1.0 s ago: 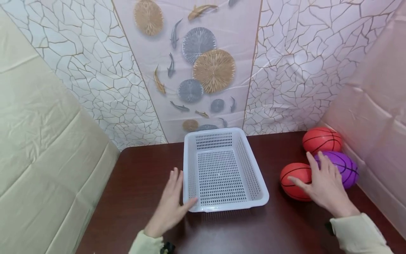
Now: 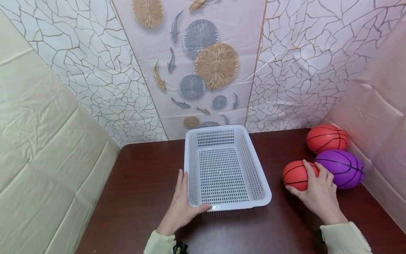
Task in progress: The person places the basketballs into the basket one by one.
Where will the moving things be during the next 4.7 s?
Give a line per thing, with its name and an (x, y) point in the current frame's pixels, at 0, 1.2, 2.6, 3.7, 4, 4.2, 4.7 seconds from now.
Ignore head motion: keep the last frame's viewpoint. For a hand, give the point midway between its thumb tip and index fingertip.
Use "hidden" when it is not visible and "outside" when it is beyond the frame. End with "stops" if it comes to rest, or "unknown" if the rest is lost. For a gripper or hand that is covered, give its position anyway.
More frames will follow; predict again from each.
small red basketball: (300, 177) (289, 153) (235, 139) (224, 140) (224, 146) stops
right hand: (299, 173) (291, 148) (235, 139) (223, 137) (224, 141) (224, 142) (227, 143)

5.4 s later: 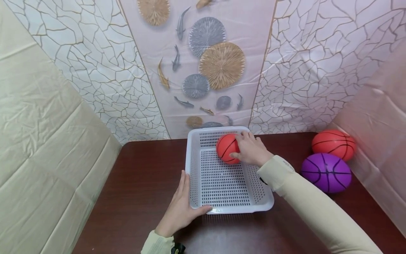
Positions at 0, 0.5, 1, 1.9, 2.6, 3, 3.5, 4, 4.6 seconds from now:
purple basketball: (326, 173) (326, 173) (326, 172) (325, 171) (324, 171) (324, 171) (320, 164) (305, 153) (270, 157)
right hand: (237, 145) (282, 137) (338, 156) (334, 162) (331, 163) (332, 164) (329, 157) (314, 148) (277, 153)

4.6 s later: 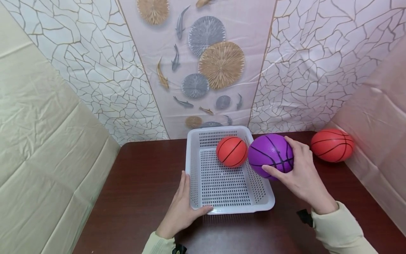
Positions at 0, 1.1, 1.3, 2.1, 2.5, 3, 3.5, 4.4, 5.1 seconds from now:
purple basketball: (271, 157) (239, 172) (238, 177) (237, 183) stops
right hand: (278, 152) (241, 170) (239, 178) (244, 179) (286, 145) (338, 130) (337, 134) (333, 138) (335, 141)

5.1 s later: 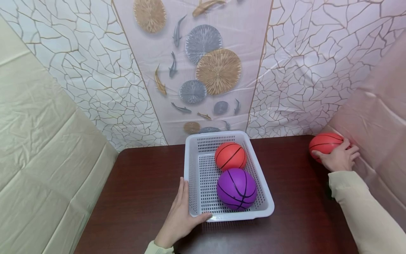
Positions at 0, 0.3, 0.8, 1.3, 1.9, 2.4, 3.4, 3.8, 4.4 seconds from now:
larger red basketball: (328, 148) (328, 146) (311, 135) (272, 124) (231, 136) (213, 150) (205, 166) stops
right hand: (332, 144) (333, 143) (317, 130) (279, 122) (236, 134) (219, 147) (209, 166) (208, 169) (214, 167)

